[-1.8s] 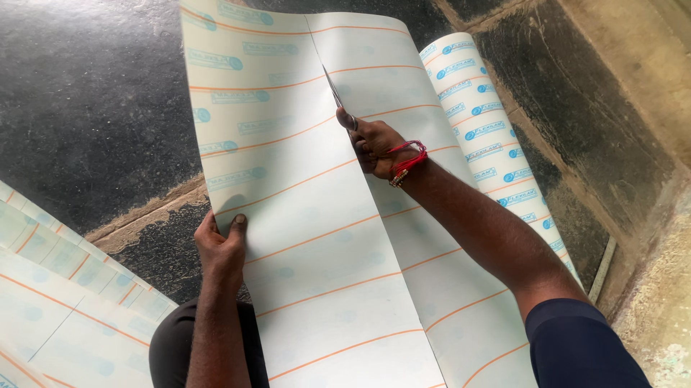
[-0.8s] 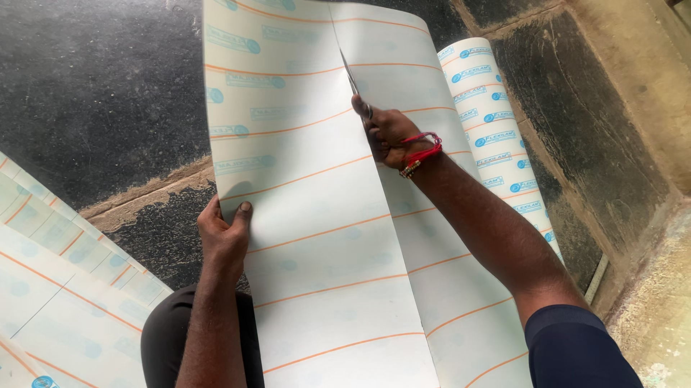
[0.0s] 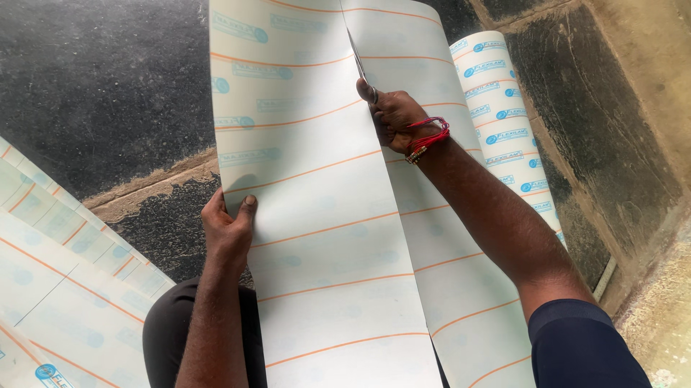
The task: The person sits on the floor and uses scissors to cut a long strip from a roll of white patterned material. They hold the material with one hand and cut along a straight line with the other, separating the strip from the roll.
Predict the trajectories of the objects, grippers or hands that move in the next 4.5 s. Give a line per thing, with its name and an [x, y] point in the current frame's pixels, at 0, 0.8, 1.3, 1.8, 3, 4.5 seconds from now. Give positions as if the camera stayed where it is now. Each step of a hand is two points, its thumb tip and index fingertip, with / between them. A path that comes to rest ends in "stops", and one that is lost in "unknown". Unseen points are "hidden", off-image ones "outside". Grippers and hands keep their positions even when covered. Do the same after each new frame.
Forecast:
metal scissors: [362, 72] [359, 57] [356, 47] [354, 42] [351, 35] [352, 29]
right hand: [368, 80]/[382, 105] [366, 64]/[382, 92] [361, 51]/[376, 80] [361, 46]/[371, 72] [358, 38]/[371, 61] [349, 28]/[362, 48]

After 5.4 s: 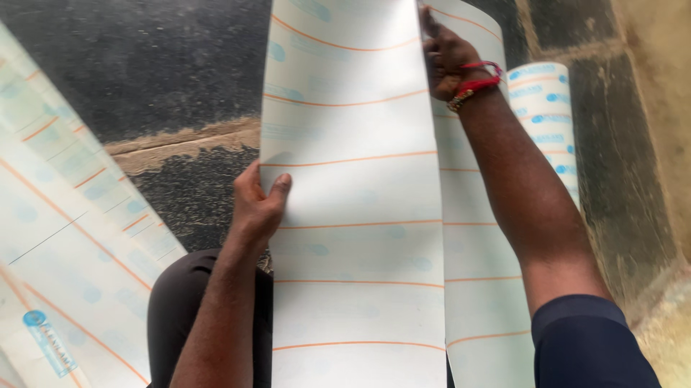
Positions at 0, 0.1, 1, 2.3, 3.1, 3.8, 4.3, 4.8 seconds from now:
metal scissors: [424, 13] [429, 5] outside [598, 265] [607, 379] outside outside [583, 285]
long white patterned strip: [354, 210] [357, 206] [368, 192] [303, 249] [306, 230] [510, 91] [499, 180] [555, 102]
left hand: [287, 175]/[286, 163] [286, 176]/[283, 162] [282, 174]/[281, 155] [261, 169]/[256, 169] [290, 165]/[288, 162] [633, 130]/[628, 144] [530, 229]/[523, 237] [594, 343]/[572, 337]
right hand: [429, 6]/[424, 38] outside/[415, 22] outside [609, 322]/[635, 314] outside outside outside [533, 334]/[535, 342]

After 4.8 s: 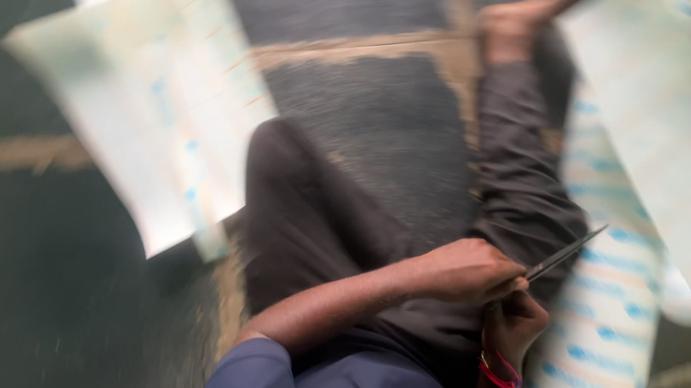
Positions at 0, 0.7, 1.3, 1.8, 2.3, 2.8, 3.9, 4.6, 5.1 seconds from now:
metal scissors: [551, 262] [404, 245] [418, 218] [448, 223] [534, 280] [537, 327] [481, 305] [393, 346] [388, 335]
white patterned sheet with ruled lines: [171, 117] [171, 117] [171, 117] [171, 117] [212, 66] [207, 170] [264, 255] [272, 262] [253, 283]
short white sheet with orange stripes: [151, 119] [151, 119] [118, 208] [175, 329] stops
narrow offcut with blue logos: [184, 145] [184, 145] [89, 226] [147, 376] stops
left hand: [518, 293]/[509, 289] [194, 177]/[100, 166] [163, 273]/[125, 278] [174, 218]/[147, 209] [172, 145]/[176, 146] [278, 237]/[265, 226] [351, 279]/[364, 287] [327, 274]/[340, 279] [344, 295]/[355, 290]
right hand: [488, 287]/[489, 295] [370, 267]/[373, 262] [386, 245]/[386, 249] [413, 253]/[409, 255] [470, 299]/[466, 298] [453, 331]/[457, 307] [430, 362]/[417, 332] outside outside

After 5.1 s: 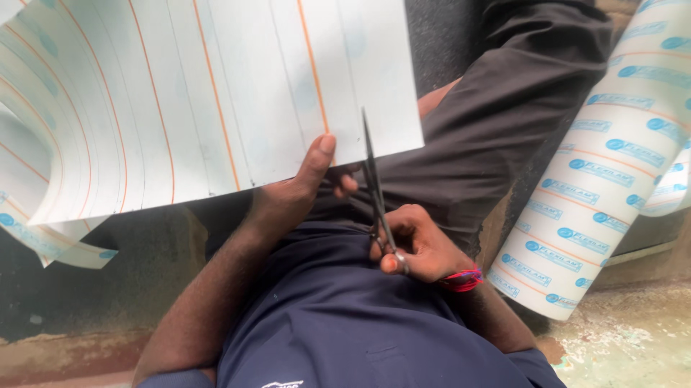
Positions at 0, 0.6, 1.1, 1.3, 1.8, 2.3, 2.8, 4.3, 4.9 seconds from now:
metal scissors: [376, 192] [373, 184] [373, 183] [372, 182] [372, 172] [372, 174] [381, 168] [387, 175] [390, 176]
white patterned sheet with ruled lines: [205, 102] [204, 103] [207, 100] [209, 99] [202, 91] [217, 77] [211, 84] [242, 66] [242, 79]
left hand: [329, 144]/[341, 139] [330, 142]/[345, 138] [332, 142]/[346, 138] [333, 140]/[347, 137] [312, 123]/[338, 131] [324, 131]/[335, 147] [330, 126]/[338, 138] [334, 131]/[351, 155] [338, 132]/[353, 157]
right hand: [379, 267]/[382, 259] [380, 259]/[386, 256] [378, 254]/[393, 254] [379, 252]/[393, 253] [376, 234]/[391, 241] [376, 246]/[392, 245] [382, 235]/[394, 240] [395, 250]/[406, 244] [391, 255]/[403, 250]

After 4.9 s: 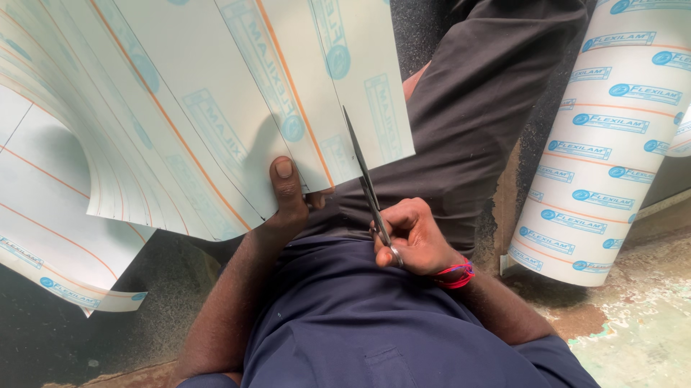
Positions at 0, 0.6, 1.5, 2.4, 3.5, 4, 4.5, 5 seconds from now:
metal scissors: [367, 183] [371, 176] [370, 167] [375, 153] [379, 136] [379, 126] [382, 122] [382, 117]
white patterned sheet with ruled lines: [200, 119] [200, 119] [204, 118] [199, 122] [197, 119] [190, 120] [184, 114] [181, 121]
left hand: [292, 157]/[322, 173] [299, 161]/[325, 175] [309, 168]/[332, 194] [313, 170]/[335, 189] [325, 183]/[344, 200] [328, 184]/[345, 202] stops
right hand: [376, 265]/[394, 254] [380, 258]/[393, 247] [380, 246]/[386, 242] [387, 231]/[386, 228] [393, 212]/[369, 184] [393, 204]/[371, 169] [388, 197]/[371, 180] [388, 191]/[388, 199]

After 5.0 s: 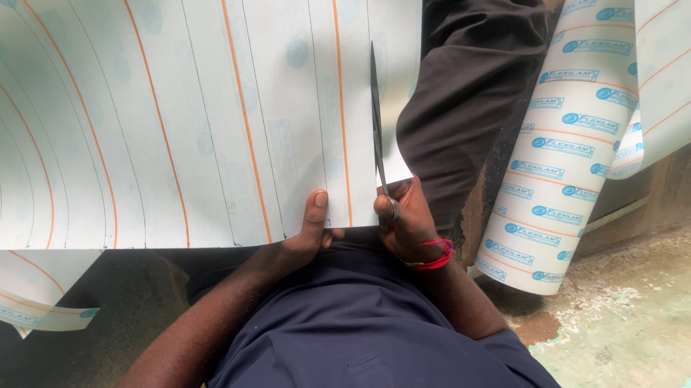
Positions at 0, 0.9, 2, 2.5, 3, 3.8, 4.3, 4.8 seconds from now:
metal scissors: [378, 135] [381, 122] [388, 97] [395, 84] [396, 77] [403, 53] [402, 44] [407, 33]
left hand: [329, 193]/[337, 209] [333, 200]/[338, 215] [340, 213]/[335, 196] stops
right hand: [383, 201]/[378, 210] [388, 188]/[382, 197] [397, 164]/[387, 184] [405, 159]/[399, 178] [401, 155]/[393, 172] [407, 137]/[398, 157] [407, 126]/[398, 147] [412, 120]/[403, 140]

